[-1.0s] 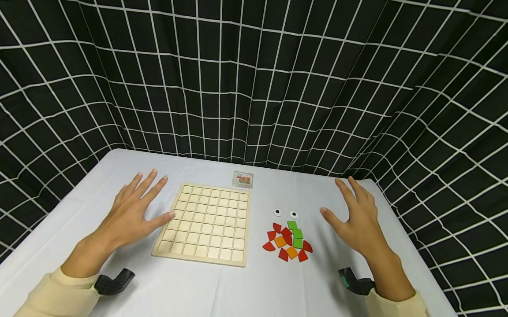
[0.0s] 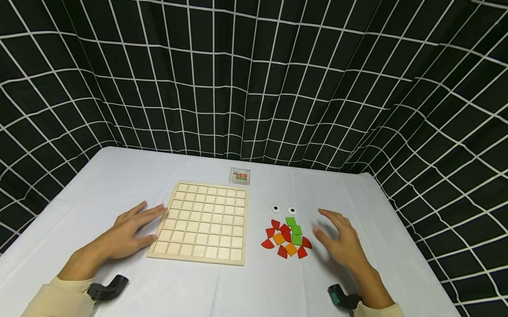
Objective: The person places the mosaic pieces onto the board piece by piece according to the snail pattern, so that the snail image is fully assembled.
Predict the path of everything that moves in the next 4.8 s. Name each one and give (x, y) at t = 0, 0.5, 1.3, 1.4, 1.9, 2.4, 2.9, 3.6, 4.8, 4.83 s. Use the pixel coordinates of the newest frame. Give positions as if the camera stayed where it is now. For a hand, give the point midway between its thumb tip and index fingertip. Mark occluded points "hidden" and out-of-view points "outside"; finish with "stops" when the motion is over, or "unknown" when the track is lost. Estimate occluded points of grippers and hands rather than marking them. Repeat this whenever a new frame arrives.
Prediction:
red quarter-circle tile: (306, 243) (306, 243) (306, 243) (306, 241) (308, 240) (312, 232) (299, 215) (259, 202) (232, 208) (232, 208)
right hand: (322, 220) (313, 237) (309, 244) (309, 244) (309, 242) (314, 232) (300, 215) (260, 202) (232, 209) (232, 210)

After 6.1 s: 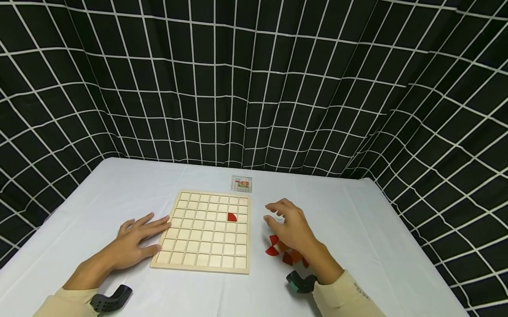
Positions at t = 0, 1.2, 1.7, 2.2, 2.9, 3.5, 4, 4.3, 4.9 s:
red quarter-circle tile: (306, 263) (306, 263) (309, 258) (310, 258) (310, 257) (309, 255) (309, 251) (302, 241) (274, 231)
right hand: (269, 214) (306, 258) (306, 257) (304, 258) (309, 259) (309, 259) (307, 253) (302, 246) (273, 233)

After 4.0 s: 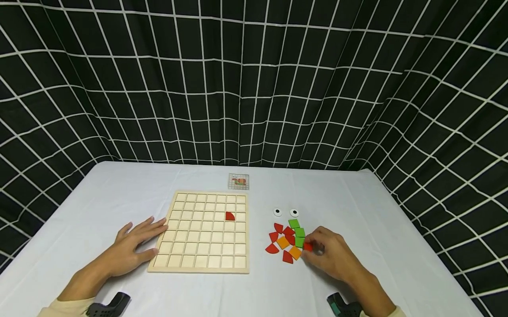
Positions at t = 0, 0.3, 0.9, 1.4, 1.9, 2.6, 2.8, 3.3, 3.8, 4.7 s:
red quarter-circle tile: (308, 247) (301, 238) (271, 229) (241, 225) (231, 225) (229, 226) stops
right hand: (307, 250) (301, 243) (271, 231) (242, 227) (231, 227) (228, 228) (230, 227) (233, 226) (233, 228) (261, 217)

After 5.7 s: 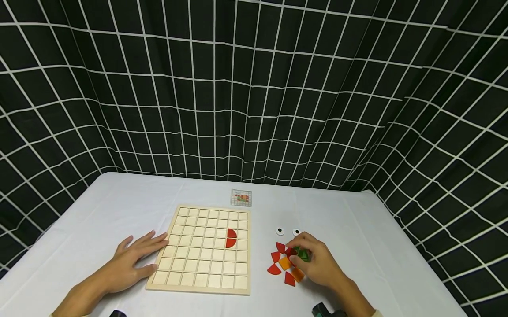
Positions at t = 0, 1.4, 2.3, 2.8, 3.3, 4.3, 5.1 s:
orange square tile: (285, 263) (286, 255) (279, 242) (260, 234) (238, 228) (220, 226) (220, 231)
right hand: (292, 254) (291, 258) (285, 247) (266, 238) (245, 231) (226, 229) (227, 231)

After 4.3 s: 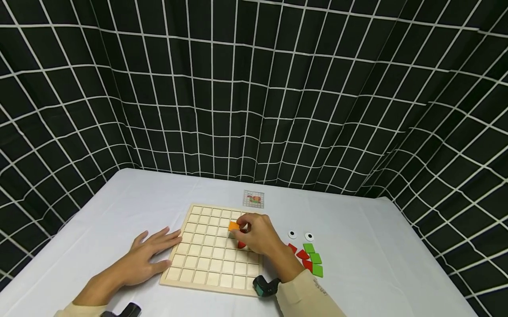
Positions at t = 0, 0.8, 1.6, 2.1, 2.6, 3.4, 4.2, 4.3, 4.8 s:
right hand: (239, 229) (240, 232) (241, 229) (256, 223) (284, 226) (315, 249) (315, 283) (315, 283) (315, 277)

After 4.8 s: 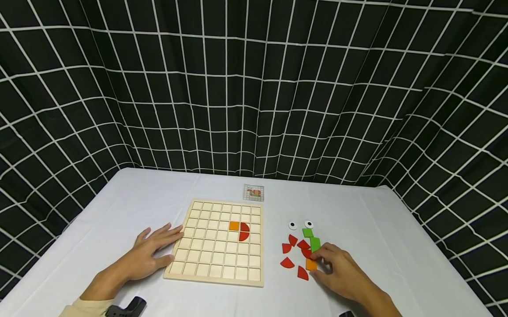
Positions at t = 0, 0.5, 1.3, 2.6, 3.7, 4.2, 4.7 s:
orange square tile: (311, 264) (310, 265) (312, 266) (309, 257) (255, 229) (237, 226) (234, 230)
right hand: (315, 267) (315, 268) (314, 269) (314, 259) (259, 232) (240, 228) (237, 231)

